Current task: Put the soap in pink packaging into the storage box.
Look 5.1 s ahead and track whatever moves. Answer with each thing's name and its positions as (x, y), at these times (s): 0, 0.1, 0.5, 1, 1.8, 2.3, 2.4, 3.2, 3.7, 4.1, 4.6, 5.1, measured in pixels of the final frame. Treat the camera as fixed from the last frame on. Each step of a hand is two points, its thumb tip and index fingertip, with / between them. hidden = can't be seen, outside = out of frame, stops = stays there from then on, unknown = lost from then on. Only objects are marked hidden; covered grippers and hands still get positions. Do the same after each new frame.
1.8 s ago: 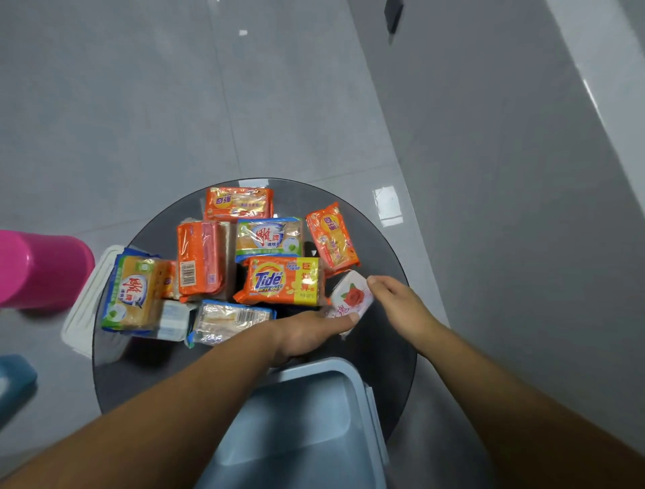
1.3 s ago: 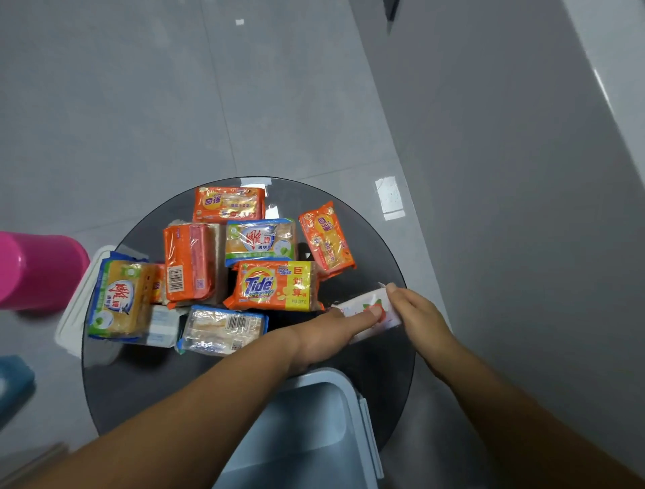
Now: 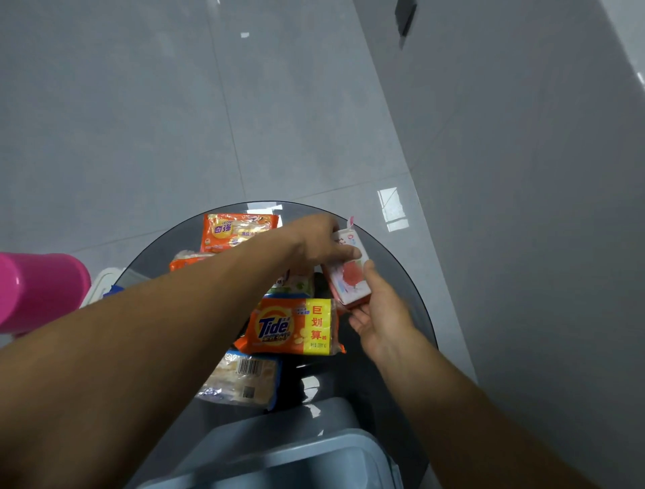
pink and white rose soap: (349, 266) (350, 266) (364, 247) (254, 307) (144, 327) (136, 333) (132, 333) (156, 325) (150, 328) (111, 425) outside (243, 477)
small orange soap pack: (340, 300) (340, 302) (349, 279) (239, 331) outside outside outside outside (8, 423) outside outside hidden
green and blue soap pack: (123, 331) (123, 331) (123, 331) (123, 331) (122, 330) (108, 319) (122, 315) (123, 325) (114, 334) (5, 450) outside outside
left hand: (359, 251)/(341, 245) (362, 251)/(345, 248) (366, 231)/(336, 220) (236, 300)/(225, 296) (114, 358)/(113, 374) (75, 333)/(77, 327) (85, 322)/(91, 314) (113, 323)/(106, 321) (97, 338)/(107, 322) outside/(13, 423) outside outside
right hand: (360, 263)/(352, 280) (359, 265)/(353, 279) (376, 245)/(377, 244) (261, 296)/(273, 273) (152, 310)/(162, 297) (133, 320)/(163, 293) (129, 325)/(163, 295) (154, 315)/(188, 288) (144, 319)/(185, 288) (127, 415)/(144, 383) outside (246, 475)/(256, 450)

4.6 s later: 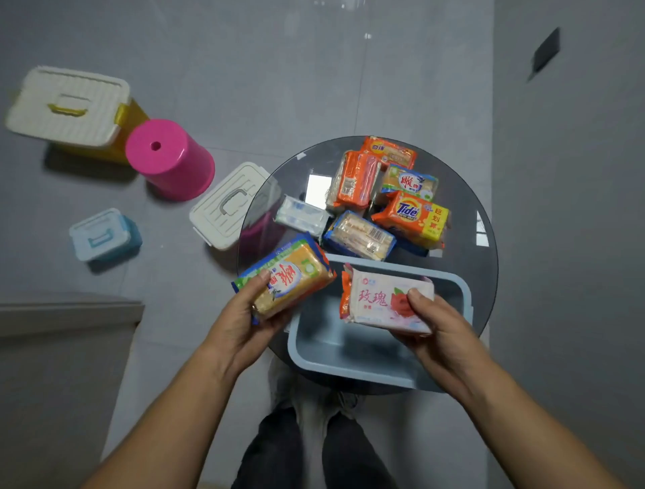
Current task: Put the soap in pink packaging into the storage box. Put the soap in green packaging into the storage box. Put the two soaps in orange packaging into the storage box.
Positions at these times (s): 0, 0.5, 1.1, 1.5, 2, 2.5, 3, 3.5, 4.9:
pink and white rose soap: (390, 301) (351, 296) (340, 294) stops
green and blue soap pack: (285, 277) (275, 249) (282, 249) (301, 265) (376, 324) (349, 333) (339, 331) stops
left hand: (274, 274)/(284, 271) (269, 249)/(276, 242) (275, 252)/(285, 240) (298, 269)/(301, 251) (345, 292)/(331, 281) (314, 260)/(317, 258) (307, 261)/(316, 261) (308, 259)/(312, 262) (307, 207)/(297, 203)
right hand: (406, 296)/(399, 293) (360, 291)/(361, 288) (349, 286)/(357, 288) (387, 275)/(376, 282) (385, 316)/(390, 301) (354, 326)/(379, 309) (342, 327)/(366, 318) (371, 304)/(386, 297) (383, 150)/(408, 150)

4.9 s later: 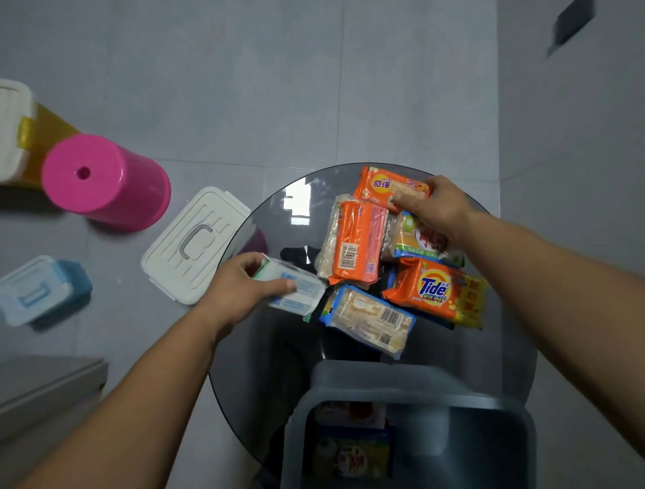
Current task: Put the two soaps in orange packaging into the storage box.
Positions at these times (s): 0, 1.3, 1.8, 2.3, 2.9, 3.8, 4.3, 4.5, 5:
white and pale blue soap pack: (290, 287) (369, 245) (349, 255) (347, 262) (332, 258) (329, 280) (329, 284) (327, 289) (340, 296)
orange soap pack with barcode: (359, 242) (359, 242) (359, 242) (363, 270) (340, 283) (371, 275) (369, 275) (364, 274) (375, 281)
orange Qiqiang soap pack: (393, 190) (462, 234) (438, 233) (380, 198) (388, 216) (477, 304) (465, 302) (470, 299) (472, 302)
orange Tide soap pack: (437, 292) (437, 292) (437, 292) (437, 292) (437, 292) (406, 287) (396, 285) stops
left hand: (293, 289)/(278, 278) (377, 249)/(341, 252) (366, 262)/(343, 267) (350, 264)/(344, 270) (331, 255)/(334, 253) (324, 280)/(329, 267) (326, 290)/(328, 278) (323, 291)/(326, 283) (335, 298)/(339, 288)
right hand: (391, 194)/(420, 185) (481, 227)/(471, 235) (450, 223)/(442, 232) (397, 175)/(382, 206) (403, 194)/(389, 232) (492, 301)/(478, 300) (467, 292)/(465, 289) (476, 286)/(472, 286) (485, 292)/(469, 285)

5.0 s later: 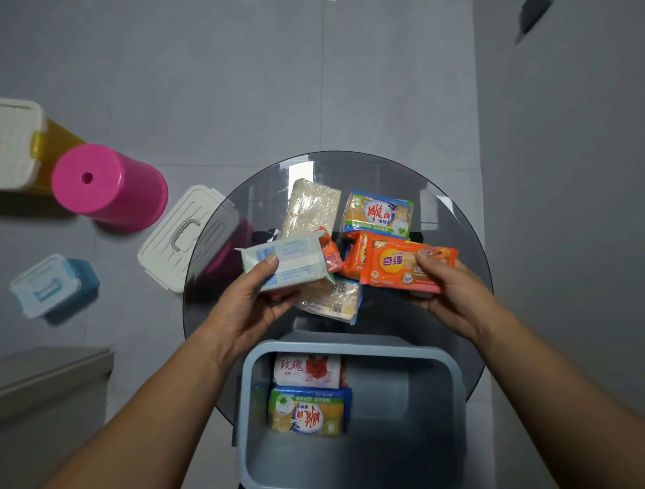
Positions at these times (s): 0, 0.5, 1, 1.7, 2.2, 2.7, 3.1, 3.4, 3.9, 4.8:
white and pale blue soap pack: (285, 262) (294, 244) (289, 243) (289, 252) (285, 255) (254, 276) (216, 357) (209, 372) (212, 368) (222, 384)
orange soap pack with barcode: (329, 254) (339, 238) (334, 236) (333, 246) (332, 251) (310, 273) (267, 373) (248, 384) (252, 381) (268, 404)
orange Qiqiang soap pack: (408, 266) (402, 265) (397, 262) (397, 261) (403, 269) (473, 350) outside (322, 455) (308, 417) outside
orange Tide soap pack: (356, 257) (371, 241) (368, 239) (347, 255) (350, 259) (377, 300) (312, 431) (284, 400) (279, 394) (307, 403)
left hand: (278, 263)/(289, 258) (288, 243)/(297, 239) (283, 244)/(292, 242) (282, 252)/(293, 248) (279, 256)/(291, 250) (242, 277)/(257, 265) (203, 354)/(222, 347) (196, 373)/(215, 361) (199, 371)/(217, 361) (209, 386)/(226, 373)
right hand: (416, 255)/(412, 254) (404, 257)/(408, 253) (401, 255)/(402, 248) (402, 248)/(401, 245) (407, 257)/(406, 250) (484, 328)/(454, 284) (398, 459)/(394, 397) (344, 406)/(346, 379) (328, 373)/(329, 360) (310, 441)/(321, 423)

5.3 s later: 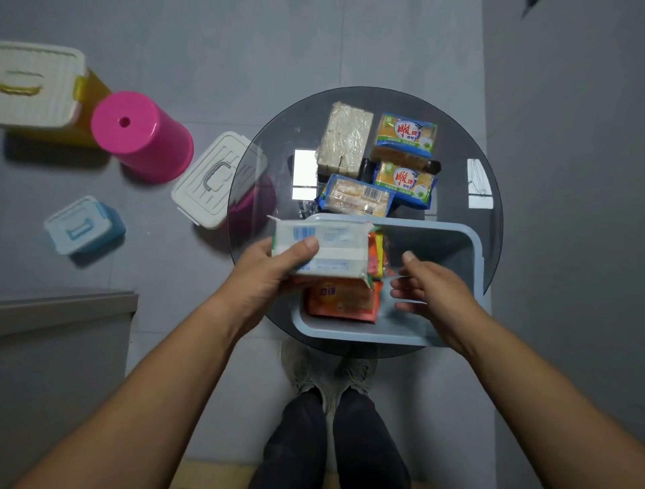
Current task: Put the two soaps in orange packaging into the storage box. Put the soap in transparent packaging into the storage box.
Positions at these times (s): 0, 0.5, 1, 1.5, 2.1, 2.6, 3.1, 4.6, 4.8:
white and pale blue soap pack: (322, 250) (355, 294) (353, 301) (358, 294) (347, 296) (359, 305) stops
orange soap pack with barcode: (372, 254) (350, 318) (355, 318) (360, 318) hidden hidden hidden hidden hidden
pale soap in transparent wrap: (345, 140) (345, 140) (345, 140) (345, 140) (345, 140) (345, 140) (344, 150) (402, 175) (420, 220)
left hand: (313, 243)/(318, 240) (354, 282)/(348, 281) (340, 287)/(318, 291) (342, 286)/(330, 284) (332, 284)/(316, 289) (333, 221)/(310, 231) (340, 142)/(313, 158) (391, 146)/(368, 116) (412, 208)/(389, 174)
right hand: (401, 254)/(394, 274) (374, 294)/(384, 283) (369, 296)/(375, 290) (376, 290)/(381, 288) (363, 303)/(371, 294) (411, 224)/(419, 238) (379, 122)/(375, 132) (485, 106)/(462, 119) (525, 183)/(496, 179)

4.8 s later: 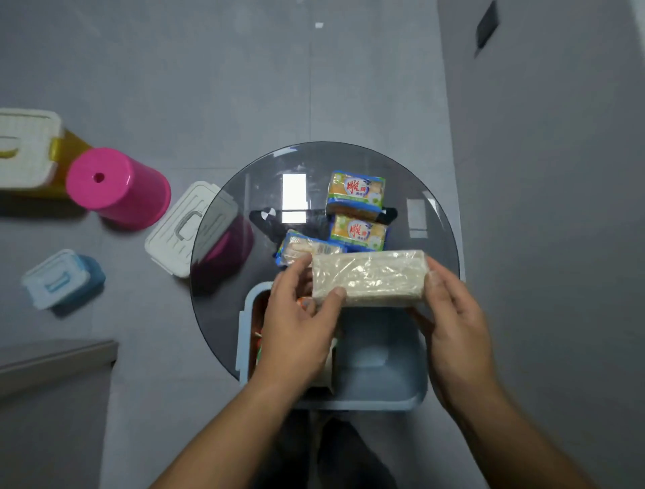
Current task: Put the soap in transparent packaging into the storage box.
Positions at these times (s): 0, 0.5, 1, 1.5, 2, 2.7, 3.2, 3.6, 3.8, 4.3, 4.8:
pale soap in transparent wrap: (369, 277) (376, 316) (379, 325) (375, 333) (370, 324) (365, 322) stops
left hand: (337, 290)/(317, 255) (339, 316)/(329, 291) (340, 321)/(335, 301) (337, 326)/(333, 308) (331, 316)/(327, 303) (334, 315)/(324, 303) (343, 309)/(323, 320) (344, 309)/(320, 321) (343, 309)/(317, 324) (334, 304)/(316, 311) (297, 246)/(275, 238)
right hand: (428, 274)/(418, 255) (422, 322)/(418, 299) (387, 351)/(413, 298) (384, 363)/(396, 316) (388, 347)/(394, 303) (384, 346)/(385, 304) (385, 342)/(393, 310) (374, 331)/(386, 303) (374, 325)/(389, 305) (382, 307)/(390, 301) (333, 238)/(343, 256)

